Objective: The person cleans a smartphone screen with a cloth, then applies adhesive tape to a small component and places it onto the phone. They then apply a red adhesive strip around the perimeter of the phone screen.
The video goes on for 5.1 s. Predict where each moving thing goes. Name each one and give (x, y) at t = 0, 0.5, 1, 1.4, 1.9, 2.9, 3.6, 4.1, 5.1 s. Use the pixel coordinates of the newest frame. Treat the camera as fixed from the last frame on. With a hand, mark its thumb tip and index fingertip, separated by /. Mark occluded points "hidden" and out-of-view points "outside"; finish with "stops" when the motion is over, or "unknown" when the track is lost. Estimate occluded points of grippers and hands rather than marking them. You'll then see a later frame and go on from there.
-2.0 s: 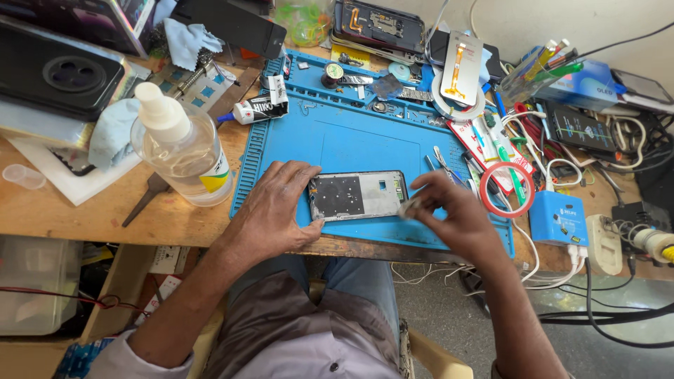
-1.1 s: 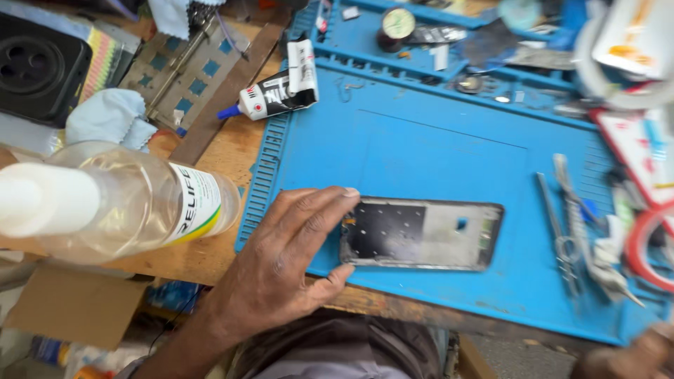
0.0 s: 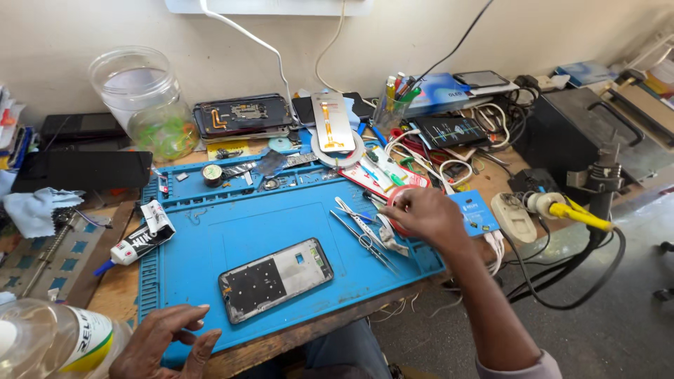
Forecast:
red adhesive tape roll: (405, 208) (415, 216) (328, 210) (281, 204) (256, 195) (261, 193) (260, 192) (259, 197) (236, 205)
left hand: (211, 328)/(201, 309) (309, 287)/(311, 236) (296, 196)/(306, 188) (253, 193)/(258, 193) (231, 186)/(236, 185) (235, 182)/(243, 183) (249, 184)/(249, 181) (241, 179)/(247, 181) (252, 213)/(228, 171)
right hand: (387, 212)/(405, 214) (446, 202)/(438, 212) (366, 211)/(353, 218) (302, 210)/(294, 216) (258, 191)/(255, 202) (281, 189)/(274, 196) (277, 193)/(278, 162) (285, 191)/(278, 159) (232, 165)/(210, 135)

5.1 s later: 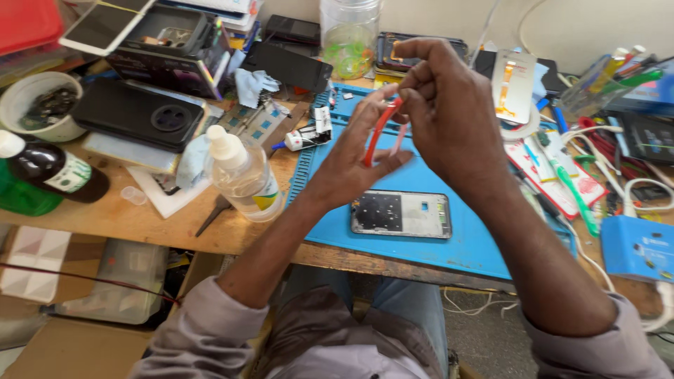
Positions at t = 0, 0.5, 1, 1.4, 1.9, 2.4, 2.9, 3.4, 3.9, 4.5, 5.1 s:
left hand: (403, 143)/(397, 96) (372, 184)/(379, 177) (365, 189)/(365, 188) (357, 187)/(354, 187) (360, 189)/(354, 189) (357, 184)/(351, 182) (355, 184)/(349, 183) (356, 182)/(349, 182) (356, 185)/(349, 187) (353, 186)/(344, 186) (351, 184)/(341, 186)
right hand: (407, 90)/(402, 53) (454, 168)/(470, 138) (449, 195)/(468, 173) (445, 193)/(460, 171) (445, 192)/(460, 170) (446, 193)/(460, 172) (446, 194)/(459, 172) (444, 193)/(457, 172) (445, 194)/(457, 172) stops

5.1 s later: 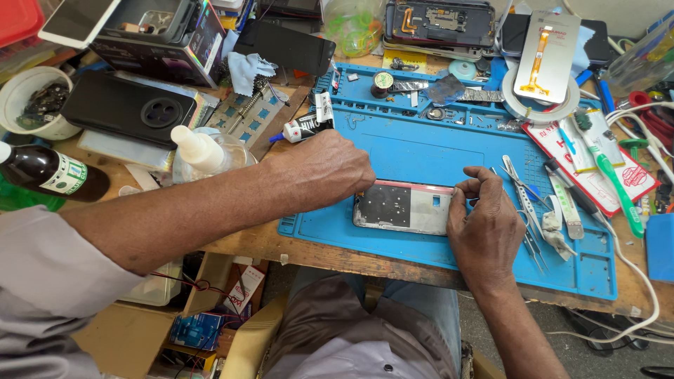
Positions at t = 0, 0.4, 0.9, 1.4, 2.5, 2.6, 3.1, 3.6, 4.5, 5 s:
left hand: (350, 181)/(340, 184) (351, 178)/(342, 181) (357, 172)/(349, 173) (352, 169)/(339, 175) (346, 183)/(336, 183) (346, 184)/(339, 184) (344, 188)/(344, 187) (343, 188)/(337, 188) (351, 184)/(345, 181) (339, 173)/(335, 171)
right hand: (458, 191)/(470, 173) (456, 191)/(466, 172) (451, 192)/(455, 173) (450, 190)/(455, 172) (460, 189)/(470, 172) (460, 187)/(473, 170) (458, 187)/(469, 172) (464, 190)/(478, 173) (414, 204)/(392, 186) (391, 207)/(365, 184)

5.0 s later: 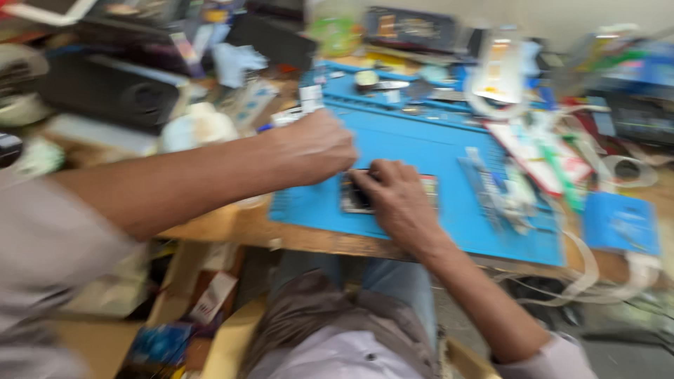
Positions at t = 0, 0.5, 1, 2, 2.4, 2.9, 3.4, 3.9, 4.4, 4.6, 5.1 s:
small metal scissors: (487, 189) (487, 189) (522, 165) (459, 222) (467, 224) (402, 217) (362, 192) (357, 188) (355, 186) (356, 187) (382, 190)
left hand: (326, 161)/(323, 160) (336, 159)/(331, 163) (335, 164)/(334, 167) (346, 156)/(340, 162) (344, 158)/(340, 162) (357, 158)/(351, 158) (359, 156)/(355, 155) (360, 154)/(359, 154) (357, 154)/(354, 153) (355, 153)/(353, 151) (352, 134)/(352, 136)
right hand: (375, 193)/(352, 171) (505, 208)/(501, 199) (541, 179)/(533, 171) (465, 250)/(472, 226) (477, 245)/(473, 209) (400, 238)/(395, 195) (363, 221)/(377, 196) (358, 213)/(378, 199) (359, 210)/(378, 204) (361, 211)/(375, 204) (379, 207)/(380, 175)

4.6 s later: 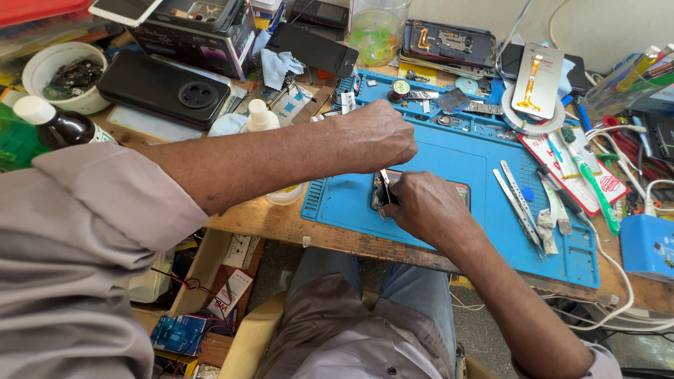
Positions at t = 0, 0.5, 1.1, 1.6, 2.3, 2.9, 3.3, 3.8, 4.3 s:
red adhesive tape roll: hidden hidden (335, 150) (331, 211) (382, 214) (374, 206) (367, 206) (354, 214) (363, 205)
small metal scissors: (385, 188) (414, 192) (400, 194) (405, 192) (439, 192) (465, 200) (509, 195) (531, 201) (507, 193)
left hand: (386, 156)/(384, 154) (387, 135)/(387, 137) (343, 122)/(360, 110) (339, 186)/(348, 167) (366, 179)/(377, 170) (353, 175)/(363, 166) (349, 176)/(358, 166) (331, 191)/(339, 183) (351, 194)/(355, 189)
right hand: (389, 213)/(403, 208) (408, 210)/(411, 178) (391, 220)/(398, 174) (391, 212)/(399, 172) (429, 216)/(436, 176) (448, 217)/(453, 177) (486, 206)/(500, 172) (525, 207)/(522, 192) (496, 179)/(494, 167)

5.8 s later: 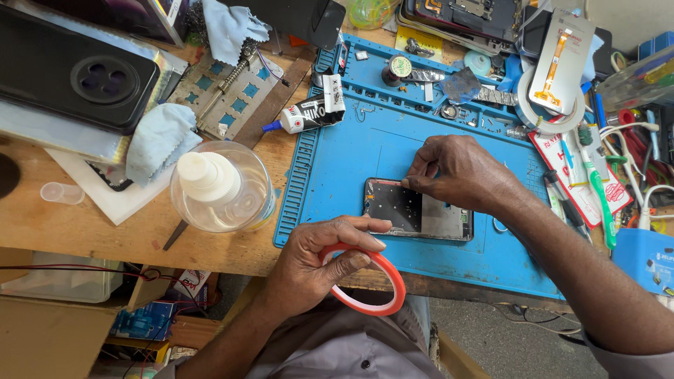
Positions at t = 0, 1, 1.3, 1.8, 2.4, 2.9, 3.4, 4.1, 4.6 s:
red adhesive tape roll: (361, 279) (383, 292) (405, 334) (390, 344) hidden hidden hidden hidden hidden
left hand: (368, 262)/(376, 250) (383, 281)/(389, 268) (396, 334)/(404, 328) (402, 375)/(428, 374) (379, 313)/(390, 301) (389, 247)/(404, 232) (383, 235)/(389, 233) (366, 227)/(361, 225) (367, 226)/(355, 226)
right hand: (410, 185)/(419, 182) (422, 305)/(428, 285) (425, 341)/(434, 318) (424, 358)/(431, 340) (460, 283)/(463, 265) (475, 236)/(481, 215) stops

